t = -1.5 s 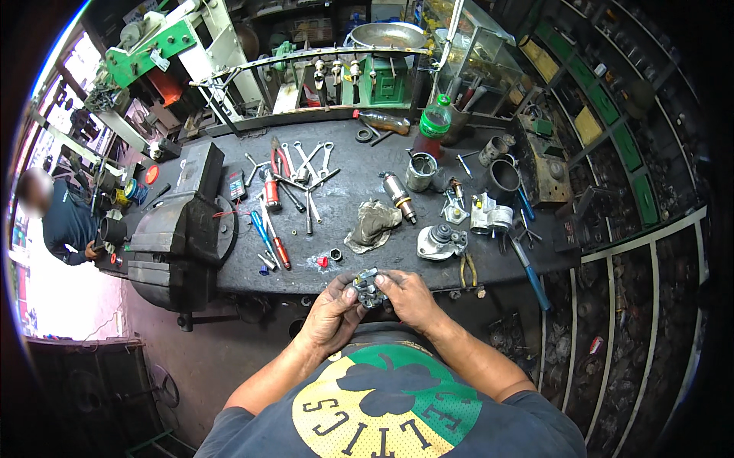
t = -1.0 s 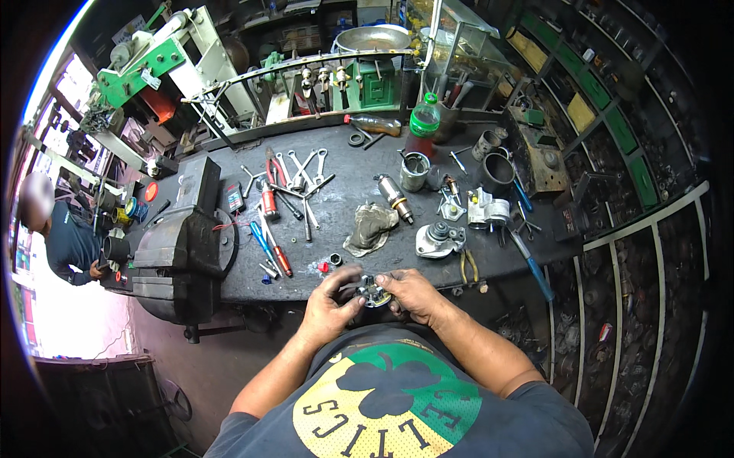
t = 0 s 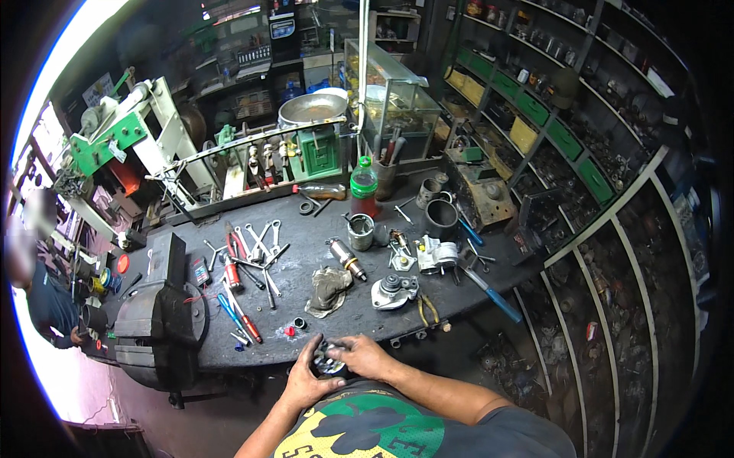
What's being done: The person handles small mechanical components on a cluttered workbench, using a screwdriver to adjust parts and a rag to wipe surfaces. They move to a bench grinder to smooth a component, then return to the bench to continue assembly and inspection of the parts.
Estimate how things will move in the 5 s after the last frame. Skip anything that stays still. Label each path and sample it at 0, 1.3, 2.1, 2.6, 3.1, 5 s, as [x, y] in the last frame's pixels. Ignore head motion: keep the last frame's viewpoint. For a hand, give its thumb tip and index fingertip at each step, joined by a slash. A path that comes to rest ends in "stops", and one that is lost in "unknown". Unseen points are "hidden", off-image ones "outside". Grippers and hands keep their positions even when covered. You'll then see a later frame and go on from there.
small round metal brush holder: [328, 360] [271, 369] [295, 352] [296, 363] [308, 348] [310, 363]
left hand: [344, 378]/[317, 337] [287, 377]/[263, 355] [312, 361]/[286, 338] [311, 367]/[285, 349] [311, 346]/[313, 342] [313, 353]/[311, 361]
right hand: [329, 352]/[329, 342] [440, 270]/[445, 225] [444, 294]/[453, 261] [411, 290]/[412, 263] [359, 334]/[350, 312] unknown

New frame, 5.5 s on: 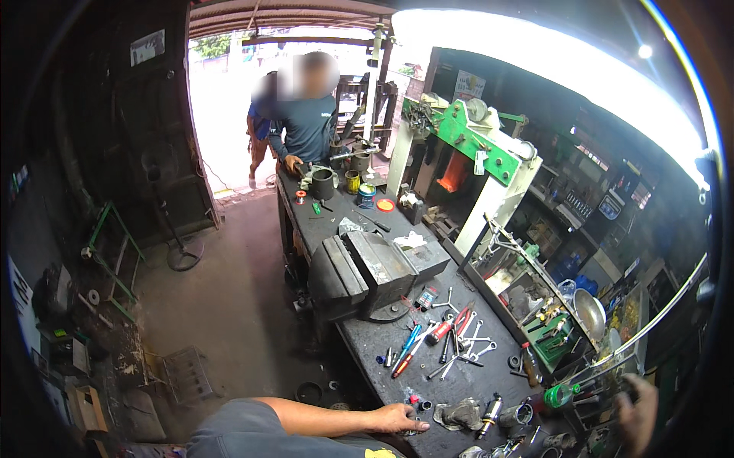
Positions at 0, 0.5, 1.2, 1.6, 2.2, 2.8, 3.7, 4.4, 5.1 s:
small round metal brush holder: [411, 424] [419, 435] [395, 432] [385, 428] hidden hidden [408, 431] [423, 437] [383, 414]
silver starter drive housing with gear: outside outside [470, 456] [509, 449] [517, 427] [498, 437] outside stops
left hand: [428, 426]/[406, 427] [424, 444]/[414, 432] [399, 441]/[389, 432] [396, 438]/[386, 428] outside/[511, 419] [413, 438]/[422, 410] [416, 434]/[407, 428] [434, 423]/[425, 430] [398, 415]/[386, 415]
right hand: [608, 403]/[615, 387] [415, 443]/[427, 436] outside/[482, 446] [521, 452]/[510, 448] [535, 428]/[520, 424] [499, 445]/[501, 446] outside [424, 443]/[441, 435] outside

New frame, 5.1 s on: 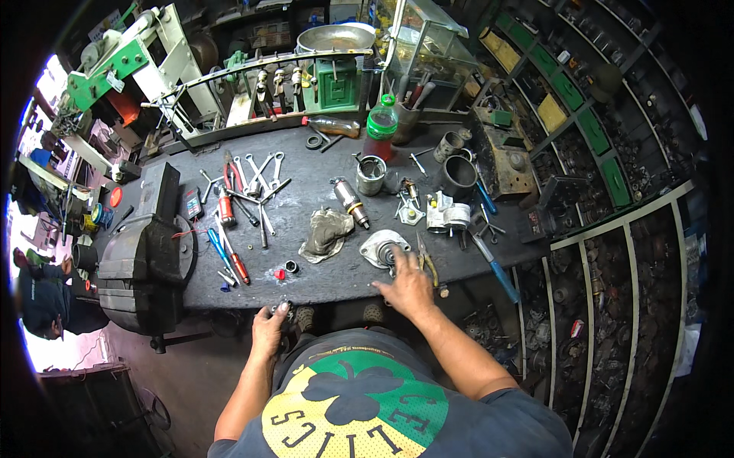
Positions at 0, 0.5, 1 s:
small round metal brush holder: [280, 315] [292, 318] [277, 331]
left hand: [286, 303]/[286, 311] [298, 312]/[298, 321] [274, 322]/[282, 330]
right hand: [373, 288]/[393, 248] [385, 262]/[399, 231] [399, 238]/[386, 243]

